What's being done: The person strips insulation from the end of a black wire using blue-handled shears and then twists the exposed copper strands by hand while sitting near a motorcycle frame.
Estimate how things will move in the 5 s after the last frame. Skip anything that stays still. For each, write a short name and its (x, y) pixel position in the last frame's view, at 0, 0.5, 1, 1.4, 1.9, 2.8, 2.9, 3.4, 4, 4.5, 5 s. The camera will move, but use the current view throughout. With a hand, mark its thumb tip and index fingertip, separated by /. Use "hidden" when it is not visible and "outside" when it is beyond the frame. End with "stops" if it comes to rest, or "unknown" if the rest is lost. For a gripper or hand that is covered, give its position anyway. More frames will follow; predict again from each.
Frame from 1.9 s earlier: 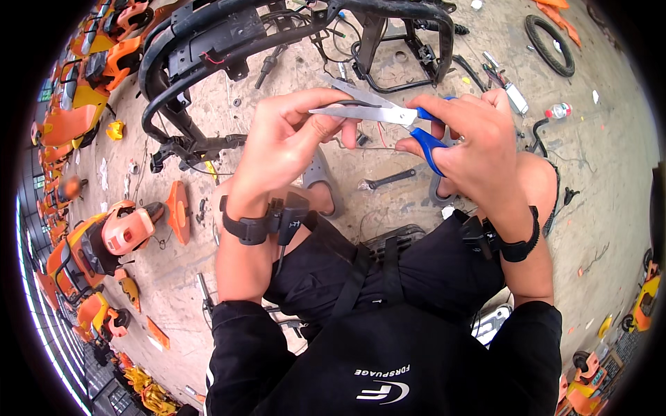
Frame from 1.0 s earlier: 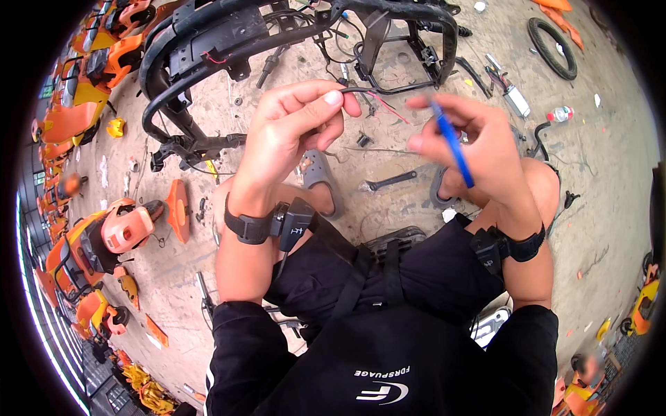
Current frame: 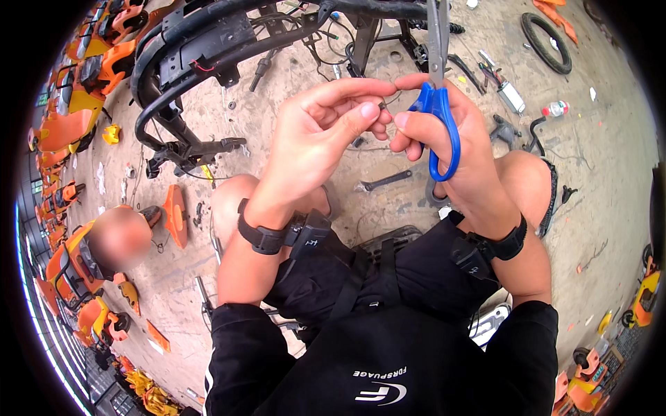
blue-handled shears: (437, 87) (431, 89) (440, 83) (447, 88) (431, 99) (411, 112) (426, 113) (412, 110) (414, 114) (405, 124) (407, 109)
black wire with red and black leads: (382, 106) (379, 106) (379, 102) (382, 106) (373, 111) (374, 105) (367, 99) (357, 105) (346, 100) (352, 107) (353, 60)
left hand: (377, 111)/(388, 92) (376, 116)/(384, 101) (372, 108)/(382, 97) (373, 112)/(381, 103) (365, 113)/(383, 111) (361, 107)/(368, 110) (353, 104)/(359, 102) (345, 111)/(348, 101) (334, 103)/(340, 93) (330, 108)/(335, 102) (337, 98)/(334, 90)
right hand: (408, 115)/(396, 89) (399, 120)/(391, 86) (402, 114)/(400, 81) (402, 107)/(409, 66) (395, 133)/(389, 77) (377, 145)/(394, 91) (390, 140)/(404, 90) (430, 126)/(418, 91) (417, 135)/(420, 110) (417, 140)/(415, 112) (385, 139)/(387, 132)

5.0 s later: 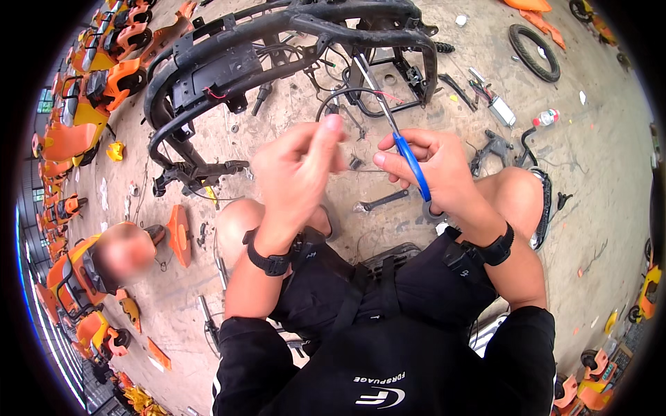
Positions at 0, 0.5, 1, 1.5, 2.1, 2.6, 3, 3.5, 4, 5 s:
blue-handled shears: (395, 133) (371, 164) (366, 167) (378, 156) (375, 156) (374, 162) (369, 163) (370, 167) (366, 164) (357, 166)
black wire with red and black leads: (346, 90) (323, 116) (318, 116) (333, 105) (337, 104) (326, 106) (324, 106) (323, 114) stops
left hand: (333, 127)/(330, 118) (306, 97)/(322, 119) (307, 102)/(315, 127) (318, 103)/(342, 116) (353, 136)/(343, 115) (347, 139)/(344, 131) (338, 143)/(341, 140) (341, 148)/(343, 147) (341, 146)/(339, 149) (337, 149)/(337, 147)
right hand: (376, 161)/(379, 154) (358, 195)/(361, 178) (362, 196)/(373, 166) (359, 182)/(369, 169) (359, 188)/(366, 180) (361, 193)/(366, 188) (355, 196)/(363, 187) (354, 202)/(364, 190) (350, 202)/(361, 191) (339, 203)/(351, 194)

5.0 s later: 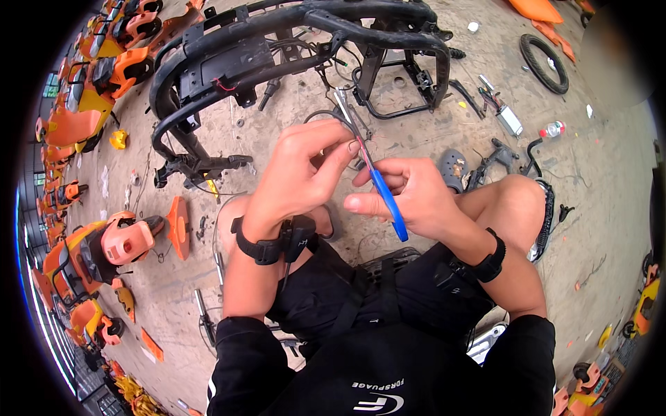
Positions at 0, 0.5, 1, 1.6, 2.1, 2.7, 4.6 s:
blue-handled shears: (370, 167) (366, 166) (364, 165) (362, 165) (360, 166) (359, 169) (409, 126)
black wire with red and black leads: (338, 118) (335, 117) (333, 119) (331, 119) (331, 120) (328, 126) (361, 164)
left hand: (351, 149)/(351, 147) (348, 146)/(348, 152) (345, 151)/(348, 150) (342, 151)/(345, 150) (343, 150)/(346, 151) (339, 151)/(341, 161) (353, 173)/(346, 192)
right hand: (351, 204)/(362, 195) (348, 208)/(359, 193) (346, 211)/(352, 186) (348, 210)/(351, 186) (343, 210)/(351, 190) (345, 214)/(350, 189) (379, 173)/(371, 140)

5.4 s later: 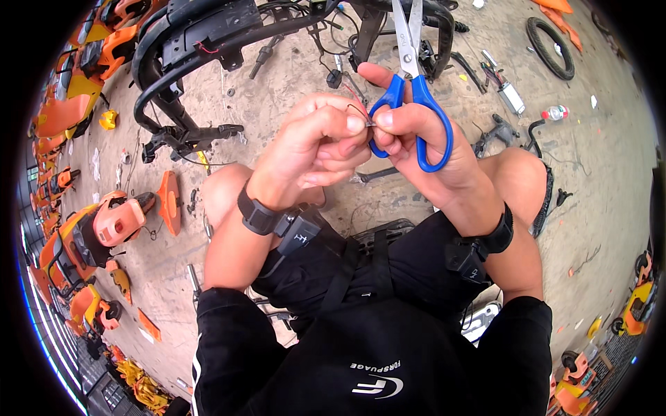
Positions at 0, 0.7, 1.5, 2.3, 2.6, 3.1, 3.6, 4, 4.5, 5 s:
blue-handled shears: (409, 71) (431, 69) (410, 132) (395, 158) (395, 158) (395, 158) (395, 158) (395, 158) (395, 158) hidden
black wire with red and black leads: (366, 121) (383, 117) (341, 88) (394, 130) (360, 82) (369, 85) (360, 110) (363, 100) (380, 89) (364, 115)
left hand: (355, 120)/(342, 148) (386, 133)/(384, 134) (345, 102)/(341, 107) (388, 140)/(384, 133) (363, 97)/(363, 102) (372, 105)/(372, 111) (366, 129)/(362, 135) (366, 135)/(368, 141) (381, 120)/(381, 120) (362, 129)/(361, 133)
right hand: (394, 116)/(361, 78) (406, 103)/(379, 73) (400, 142)/(412, 143) (389, 161)/(390, 161) (402, 170)/(404, 168) (404, 163)/(405, 163) (362, 87)/(384, 119) (359, 115)/(367, 136) (383, 91)/(383, 140) (364, 133)/(394, 141)

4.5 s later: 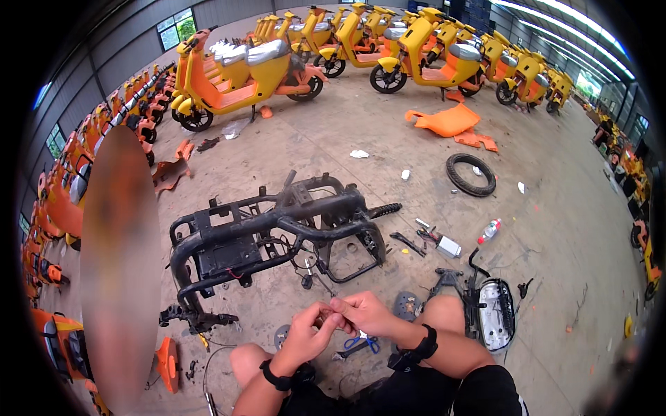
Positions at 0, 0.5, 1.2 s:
black wire with red and black leads: (333, 297) (327, 314) (335, 321)
left hand: (337, 315)/(337, 314) (327, 321)/(328, 323) (328, 324)/(332, 338)
right hand: (334, 300)/(341, 325) (327, 324)/(347, 324) (333, 326)/(343, 343)

